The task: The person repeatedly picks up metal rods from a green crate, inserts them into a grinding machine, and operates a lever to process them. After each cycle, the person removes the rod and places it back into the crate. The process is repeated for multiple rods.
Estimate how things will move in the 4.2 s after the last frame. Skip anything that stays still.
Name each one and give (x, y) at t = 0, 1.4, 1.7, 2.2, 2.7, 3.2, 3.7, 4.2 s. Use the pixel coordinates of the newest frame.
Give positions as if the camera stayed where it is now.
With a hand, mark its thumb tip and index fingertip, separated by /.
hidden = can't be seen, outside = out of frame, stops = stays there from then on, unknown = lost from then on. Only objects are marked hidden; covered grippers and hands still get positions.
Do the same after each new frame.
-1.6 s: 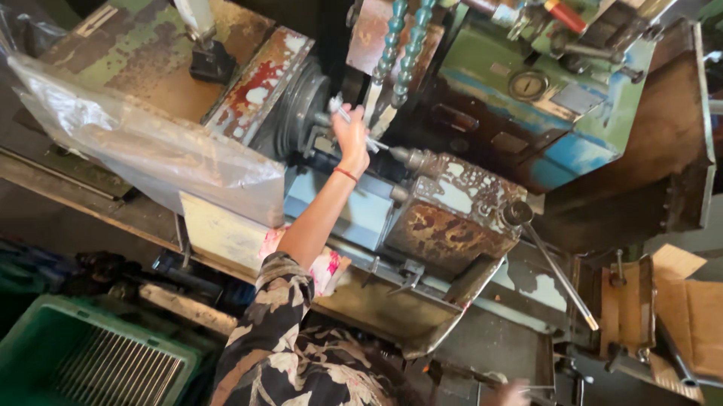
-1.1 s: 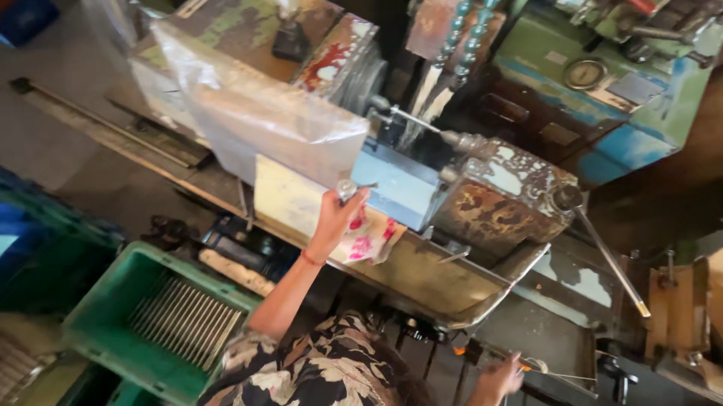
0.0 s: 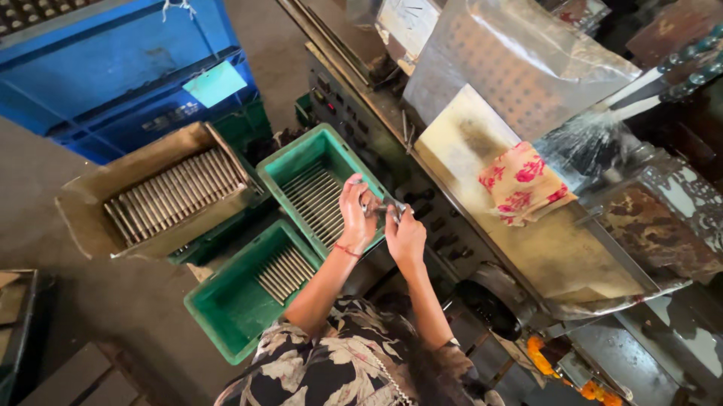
steel rod: (367, 206) (345, 202) (360, 200) (353, 232) (334, 209) (363, 223) (357, 239) (357, 239)
metal ring clamp with screw: hidden (345, 199) (362, 197) (354, 231) (372, 214) (427, 184) (432, 256) (423, 268)
metal snap gauge: (391, 209) (621, 245) hidden hidden hidden hidden hidden hidden
left hand: (367, 185)/(363, 179) (365, 196)/(360, 202) (380, 199)/(374, 203) (371, 219)/(356, 223) (357, 192)/(348, 213) (379, 221)/(371, 218) (273, 257)/(280, 268) (288, 261)/(295, 265)
right hand: (391, 208)/(396, 213) (613, 228)/(626, 240) (549, 230)/(547, 223) (389, 217)/(378, 225) (367, 212)/(367, 207) (450, 207)/(449, 203) (455, 272)/(453, 271) (443, 283)/(444, 279)

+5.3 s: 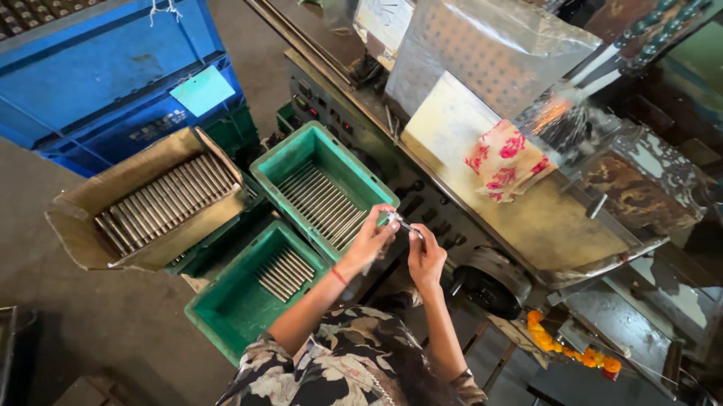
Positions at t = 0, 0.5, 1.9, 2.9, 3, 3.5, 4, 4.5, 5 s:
steel rod: hidden hidden hidden hidden hidden (572, 96) (562, 109) (563, 108) (560, 97)
steel rod: (376, 242) (384, 238) (390, 258) (459, 188) (500, 169) (563, 129) (562, 127) (573, 106) (573, 99)
metal ring clamp with screw: (392, 219) (392, 233) (416, 226) (496, 168) (534, 150) (542, 126) (549, 106) (555, 89) (551, 85)
left hand: (396, 227)/(394, 210) (407, 243)/(401, 231) (429, 234)/(422, 235) (502, 179)/(501, 177) (540, 161)/(539, 159) (580, 99)/(573, 90) (577, 100)/(569, 93) (580, 95)/(559, 88) (577, 88)/(552, 78)
right hand: (413, 233)/(415, 226) (425, 232)/(416, 248) (431, 266)/(427, 276) (620, 230)/(628, 239) (694, 242)/(694, 245) outside outside outside outside

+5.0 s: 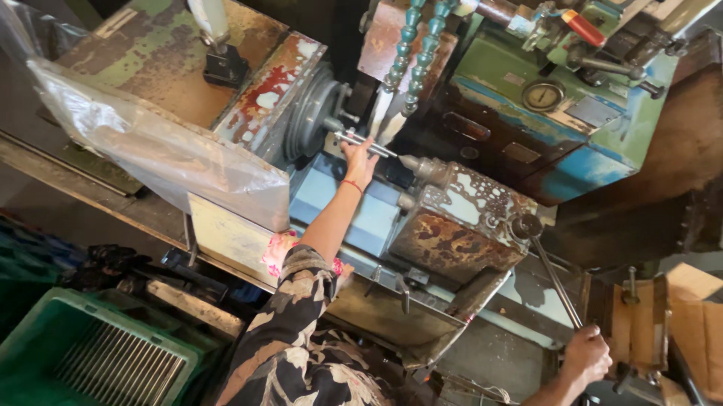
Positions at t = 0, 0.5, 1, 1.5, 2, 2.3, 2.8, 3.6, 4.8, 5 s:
steel rod: (361, 145) (374, 142) (263, 237) (137, 347) outside outside outside outside hidden hidden
metal ring clamp with screw: (349, 134) (341, 139) (330, 147) hidden hidden hidden hidden hidden hidden hidden
metal ring clamp with screw: (341, 136) (351, 113) (268, 222) (153, 327) (94, 379) (71, 405) (123, 383) outside outside outside
left hand: (374, 132)/(351, 122) (376, 120)/(368, 122) (288, 234)/(286, 245) (174, 321)/(165, 334) (108, 370)/(109, 387) (92, 379)/outside (107, 369)/(125, 363) outside outside outside
right hand: (599, 319)/(591, 331) (516, 381)/(499, 381) (452, 382)/(443, 381) (252, 331)/(245, 336) (158, 350)/(156, 362) (120, 378)/(114, 379) (110, 386)/(115, 373) outside/(240, 405) outside/(178, 402) (163, 405)/(163, 394)

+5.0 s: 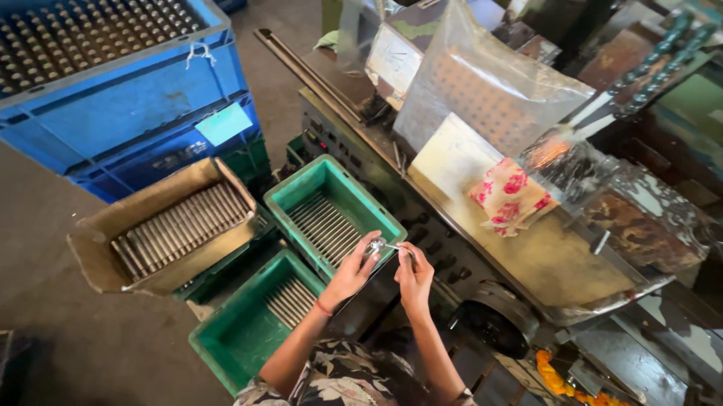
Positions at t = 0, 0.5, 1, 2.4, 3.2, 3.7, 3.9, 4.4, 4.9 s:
steel rod: (368, 255) (391, 275) (404, 254) (406, 304) (381, 289) (486, 200) (534, 191) (568, 167) (558, 172)
metal ring clamp with screw: (376, 245) (405, 251) (409, 248) (432, 271) (403, 255) (492, 197) (557, 167) hidden hidden
left hand: (374, 254)/(373, 234) (415, 260)/(410, 245) (428, 258)/(421, 254) (447, 279)/(440, 280) (414, 258)/(409, 258) (505, 208)/(500, 197) (565, 173)/(558, 176) (582, 130)/(568, 132) (570, 136)/(560, 134)
right hand: (403, 251)/(400, 246) (434, 269)/(428, 263) (440, 267)/(433, 276) (448, 310)/(449, 326) (456, 295)/(477, 310) (677, 286)/(677, 291) outside outside outside

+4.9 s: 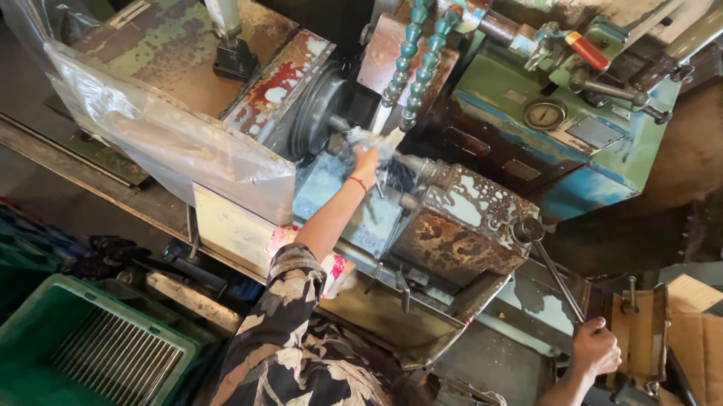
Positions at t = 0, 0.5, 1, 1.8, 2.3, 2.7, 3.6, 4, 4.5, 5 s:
steel rod: (379, 148) (379, 151) (380, 157) (379, 154) (371, 148) (366, 154) (221, 265) (155, 319) (106, 371) (82, 375)
steel rod: (377, 184) (376, 183) (380, 179) (388, 152) (380, 146) (380, 143) (380, 143) hidden hidden hidden
metal ring clamp with screw: hidden hidden hidden (365, 135) (351, 137) (349, 136) (221, 260) (137, 301) hidden hidden
metal snap gauge: hidden hidden hidden hidden hidden hidden (434, 277) (393, 259) (149, 359) (152, 388)
left hand: (380, 138)/(371, 135) (381, 138)/(375, 133) (385, 137)/(377, 135) (392, 138)/(374, 129) (376, 130)/(358, 123) (375, 120)/(360, 120) (240, 258)/(241, 263) (127, 297)/(147, 288) (93, 351)/(93, 340) (66, 354)/(63, 368)
right hand: (604, 312)/(594, 329) (606, 312)/(597, 330) (606, 316)/(593, 335) (615, 319)/(597, 333) (603, 314)/(596, 335) (586, 337)/(585, 354) (424, 272)/(442, 275) (386, 263)/(392, 271) (142, 362)/(161, 356) (147, 384)/(159, 376)

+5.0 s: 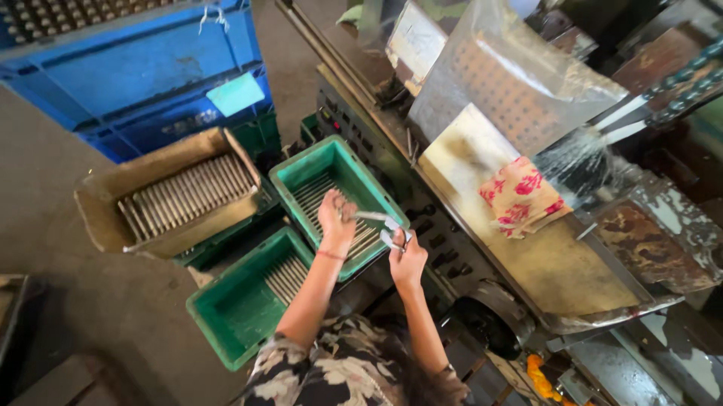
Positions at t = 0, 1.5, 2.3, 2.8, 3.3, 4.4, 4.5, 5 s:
steel rod: (340, 211) (373, 218) (349, 218) (346, 214) (375, 225) (350, 226) (352, 233) hidden
metal ring clamp with screw: hidden (380, 212) (350, 215) (347, 213) (415, 186) (447, 278) (447, 280) (420, 273)
metal snap gauge: (393, 236) (620, 255) hidden hidden hidden hidden hidden hidden
left hand: (339, 191)/(336, 199) (384, 220)/(377, 211) (372, 209)/(359, 223) (367, 198)/(356, 217) (391, 218)/(381, 222) (344, 239)/(347, 230) (344, 243)/(348, 236) (285, 270)/(280, 275)
right hand: (396, 229)/(397, 231) (611, 243)/(618, 247) (390, 217)/(380, 227) (375, 213)/(373, 213) (435, 206)/(434, 207) (464, 296)/(464, 294) (464, 297)/(463, 295) (439, 289)/(441, 286)

